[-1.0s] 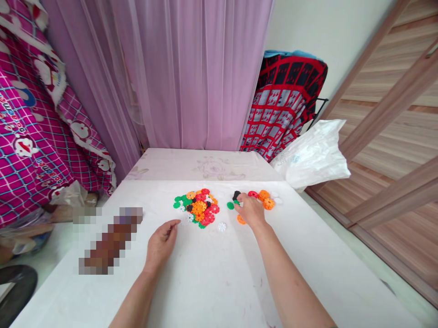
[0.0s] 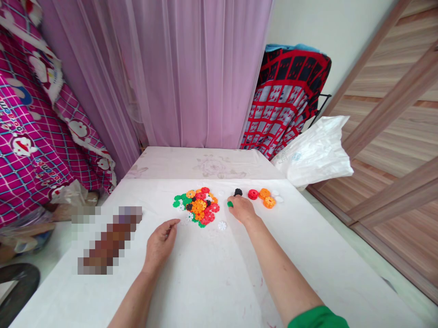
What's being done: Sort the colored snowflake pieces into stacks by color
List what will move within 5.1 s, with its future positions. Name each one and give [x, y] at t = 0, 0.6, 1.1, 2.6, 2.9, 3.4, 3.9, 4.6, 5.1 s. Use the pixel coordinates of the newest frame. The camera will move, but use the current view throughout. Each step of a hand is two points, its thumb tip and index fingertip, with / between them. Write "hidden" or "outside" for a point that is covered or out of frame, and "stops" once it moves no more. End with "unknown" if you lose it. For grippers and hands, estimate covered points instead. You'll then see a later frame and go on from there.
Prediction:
pile of mixed-color snowflake pieces: [198, 206] [198, 206] [198, 206] [198, 206] [198, 206] [199, 207] [200, 210] [199, 218] [197, 220]
left hand: [175, 227]/[178, 223] [175, 227]/[178, 222] [174, 225]/[177, 222] [179, 230]/[187, 224] [185, 224]/[184, 211] [207, 232]/[211, 219] [209, 205]/[207, 193] [188, 209]/[185, 196] [198, 193]/[196, 185]
right hand: [233, 207]/[229, 204] [237, 207]/[234, 201] [244, 223]/[246, 212] [250, 225]/[246, 221] [249, 225]/[244, 222] [249, 226]/[245, 224] [244, 226]/[239, 222] [223, 233]/[217, 232] [207, 191]/[210, 186]

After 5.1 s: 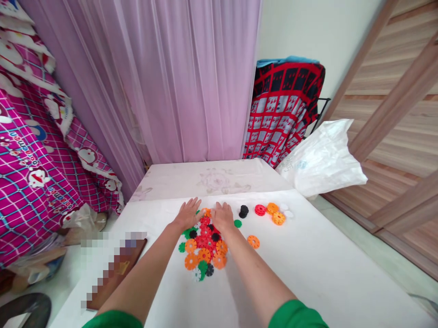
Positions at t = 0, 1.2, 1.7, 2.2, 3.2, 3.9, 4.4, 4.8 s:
orange snowflake piece: hidden [222, 263] [224, 262] [255, 241] [256, 242] [256, 242] [256, 242] hidden
orange snowflake piece: hidden hidden hidden [225, 255] [225, 255] [227, 256] [254, 239] [255, 239]
left hand: [204, 211]/[201, 202] [210, 279]/[203, 248] [193, 273]/[191, 253] [209, 288]/[213, 266] [185, 263]/[189, 250] stops
right hand: [213, 208]/[215, 202] [228, 278]/[221, 279] [225, 266]/[226, 254] [254, 246]/[258, 240] [243, 254]/[240, 248] [225, 261]/[226, 252] [259, 242]/[263, 236] [255, 242]/[258, 237]

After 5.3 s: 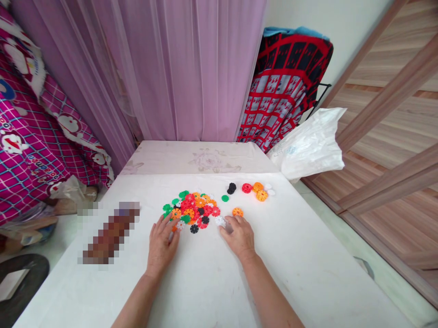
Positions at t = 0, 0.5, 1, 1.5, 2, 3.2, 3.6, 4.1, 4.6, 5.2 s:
orange snowflake piece: [237, 212] [237, 212] [237, 212] [237, 212] [237, 212] [237, 212] [237, 212] [240, 203] stops
white snowflake piece: [218, 220] [218, 220] [219, 220] [226, 221] [227, 224] [229, 224] [228, 225] [228, 225] [228, 225] [229, 220]
right hand: [223, 226]/[224, 220] [229, 227]/[229, 224] [218, 224]/[221, 219] [227, 224]/[229, 220] [229, 228]/[230, 225] [231, 230]/[227, 223] [237, 226]/[232, 225] [242, 212]/[237, 210] [230, 231]/[229, 225] [225, 221]/[228, 211]

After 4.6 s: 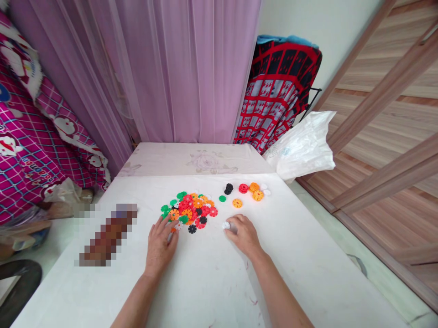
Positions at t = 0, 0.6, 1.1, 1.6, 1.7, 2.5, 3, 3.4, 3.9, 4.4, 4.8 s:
red snowflake piece: [213, 212] [213, 212] [218, 211] [240, 214] [241, 215] [230, 207] [225, 208] [224, 208] [243, 216] stops
right hand: [228, 230]/[227, 225] [222, 220]/[225, 211] [218, 213]/[220, 209] [241, 217]/[240, 215] [241, 217]/[241, 215] [231, 210]/[232, 207] [233, 211]/[230, 212] [224, 207]/[226, 207] [243, 219]/[243, 216] [215, 218]/[211, 216] [208, 215]/[203, 210]

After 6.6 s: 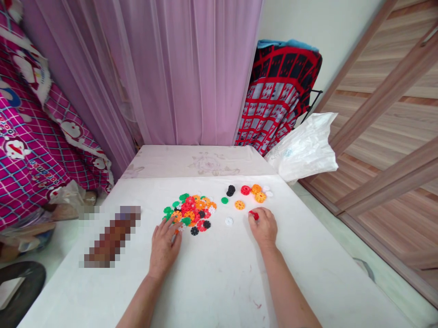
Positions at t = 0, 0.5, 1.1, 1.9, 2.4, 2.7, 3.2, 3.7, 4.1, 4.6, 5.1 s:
white snowflake piece: [211, 210] [212, 210] [234, 216] [229, 221] stops
black snowflake piece: [207, 224] [207, 224] [207, 224] [207, 224] [208, 224] [208, 225] [236, 191] [233, 187] stops
right hand: [252, 215]/[251, 213] [214, 213]/[211, 210] [235, 219]/[236, 212] [231, 224]/[230, 218] [208, 226]/[206, 224] [208, 228]/[206, 225] [236, 194]/[238, 190] [235, 189]/[235, 185] [234, 189]/[234, 185] [207, 216]/[202, 215] [208, 216]/[204, 210]

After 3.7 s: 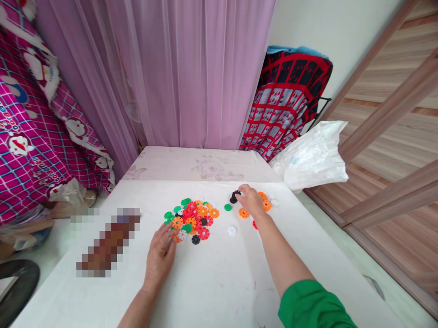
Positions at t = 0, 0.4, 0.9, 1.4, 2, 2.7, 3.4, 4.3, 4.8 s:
black snowflake piece: [204, 221] [204, 221] [204, 221] [207, 219] [237, 194] [235, 196] [235, 196] hidden hidden
black snowflake piece: [196, 240] [196, 240] [196, 240] [196, 240] [196, 240] [196, 240] [205, 232] [236, 195] [235, 196]
left hand: [173, 239]/[178, 232] [173, 239]/[178, 232] [173, 239]/[179, 233] [173, 239]/[179, 233] [173, 239]/[179, 232] [173, 239]/[180, 233] [173, 240]/[179, 234] [174, 240]/[179, 233] [115, 253]/[92, 243]
right hand: [238, 195]/[239, 191] [238, 196]/[238, 191] [209, 223]/[204, 221] [210, 223]/[206, 217] [239, 196]/[238, 190] [198, 246]/[195, 237] [207, 234]/[207, 230] [236, 194]/[238, 191] [226, 237]/[226, 241]

